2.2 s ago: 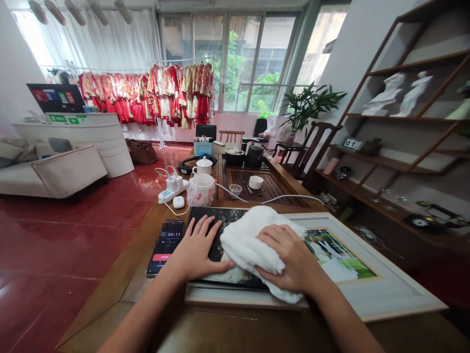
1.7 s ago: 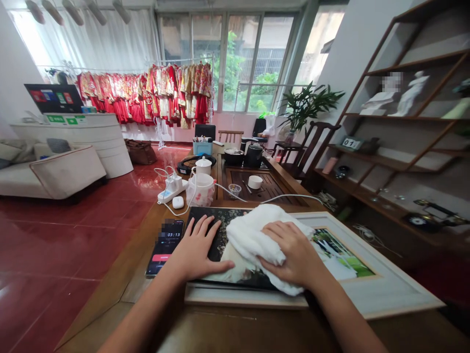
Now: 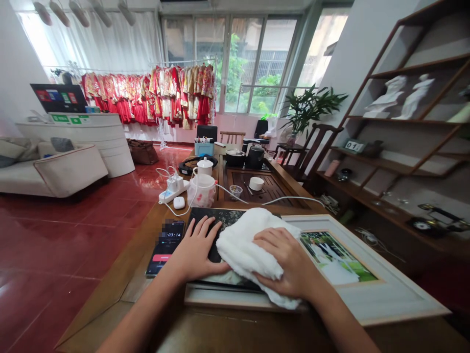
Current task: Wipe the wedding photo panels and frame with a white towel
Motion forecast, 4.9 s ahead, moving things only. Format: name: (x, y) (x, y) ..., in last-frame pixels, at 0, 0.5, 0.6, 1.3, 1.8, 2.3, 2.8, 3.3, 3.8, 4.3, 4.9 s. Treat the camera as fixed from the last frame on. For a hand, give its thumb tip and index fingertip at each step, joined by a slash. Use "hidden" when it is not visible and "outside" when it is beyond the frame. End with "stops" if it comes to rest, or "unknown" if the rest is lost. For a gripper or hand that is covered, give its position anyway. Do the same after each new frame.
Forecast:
white towel: (256, 247) (262, 241) (266, 240) (257, 241) (267, 235) (263, 240) (260, 240) (255, 242) (254, 241) (254, 241) (267, 234)
right hand: (258, 271)/(253, 247) (259, 265)/(256, 243) (260, 261)/(258, 241) (256, 264)/(252, 239) (262, 256)/(258, 232) (260, 265)/(253, 237) (258, 262)/(252, 236) (256, 263)/(250, 237) (256, 261)/(250, 235) (256, 263)/(249, 236) (261, 255)/(258, 231)

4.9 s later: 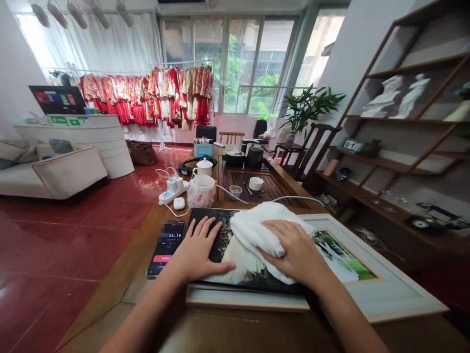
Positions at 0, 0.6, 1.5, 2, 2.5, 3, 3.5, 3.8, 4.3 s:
white towel: (267, 233) (264, 240) (274, 233) (276, 231) (272, 233) (268, 233) (255, 239) (267, 235) (270, 233)
right hand: (261, 254)/(258, 230) (259, 262)/(254, 237) (264, 247)/(263, 228) (266, 245)/(266, 226) (263, 247)/(262, 228) (262, 248)/(260, 228) (255, 260)/(250, 235) (260, 253)/(257, 230) (260, 250)/(258, 228)

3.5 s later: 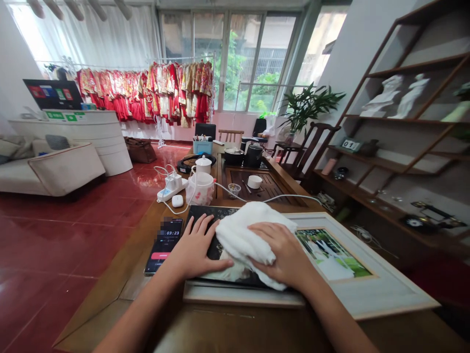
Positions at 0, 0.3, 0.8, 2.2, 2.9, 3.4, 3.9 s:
white towel: (253, 236) (266, 233) (268, 231) (263, 233) (258, 237) (255, 240) (252, 240)
right hand: (253, 258)/(248, 233) (258, 250)/(256, 228) (258, 248)/(257, 226) (258, 251)/(254, 229) (255, 257)/(250, 233) (255, 260)/(249, 235) (255, 262)/(247, 235)

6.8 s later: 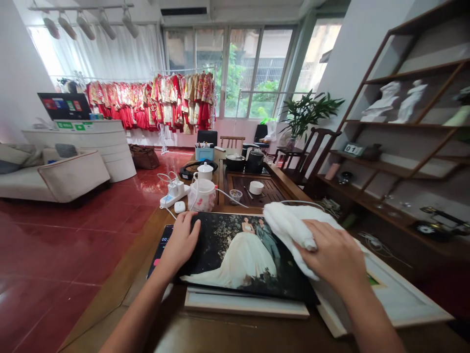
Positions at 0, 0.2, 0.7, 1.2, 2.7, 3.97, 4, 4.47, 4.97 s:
white towel: (308, 235) (342, 251) (348, 272) (378, 288) stops
dark wedding photo panel with white back: (242, 252) (242, 252) (242, 252) (240, 253) (244, 245) (244, 233) (245, 233) (240, 210) (269, 227)
left hand: (199, 221)/(201, 214) (194, 222)/(195, 216) (201, 226)/(196, 218) (200, 223)/(196, 216) (203, 219)/(197, 208) (203, 217)/(199, 205) (202, 217)/(200, 205) (182, 211)/(208, 204) (212, 220)/(208, 200)
right hand: (300, 240)/(299, 225) (326, 248)/(323, 238) (303, 258)/(311, 234) (223, 291)/(224, 239) (237, 289)/(228, 235) (245, 261)/(225, 237) (246, 261)/(226, 237) (281, 247)/(250, 208) unknown

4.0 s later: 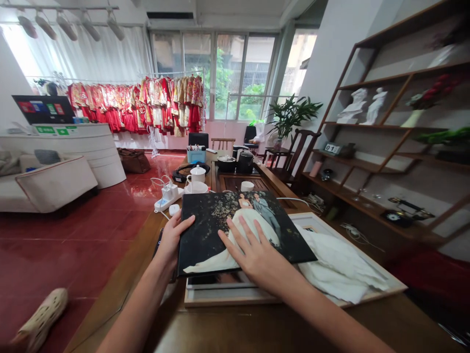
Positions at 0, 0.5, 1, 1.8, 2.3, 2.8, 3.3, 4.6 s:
dark wedding photo panel with white back: (237, 229) (232, 209) (258, 223) (233, 251) (232, 248) (232, 246) (234, 247) (233, 253)
left hand: (198, 217)/(195, 207) (180, 213)/(203, 205) (208, 220)/(203, 201) (231, 214)/(223, 221) (232, 212)/(225, 218) (236, 212)/(229, 215) (234, 217)/(230, 220) (241, 228)/(233, 221)
right hand: (239, 255)/(220, 235) (268, 239)/(240, 207) unknown

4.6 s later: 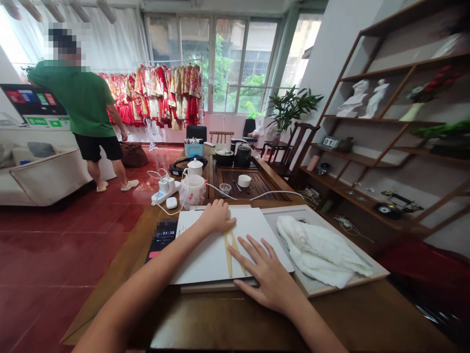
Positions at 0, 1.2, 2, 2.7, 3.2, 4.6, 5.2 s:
white towel: (321, 250) hidden (264, 243) (251, 225) (266, 252) (257, 233) (260, 230)
left hand: (236, 220)/(228, 212) (216, 250)/(217, 231) (229, 271)/(232, 239) (231, 285)/(233, 239) (231, 291)/(234, 242) stops

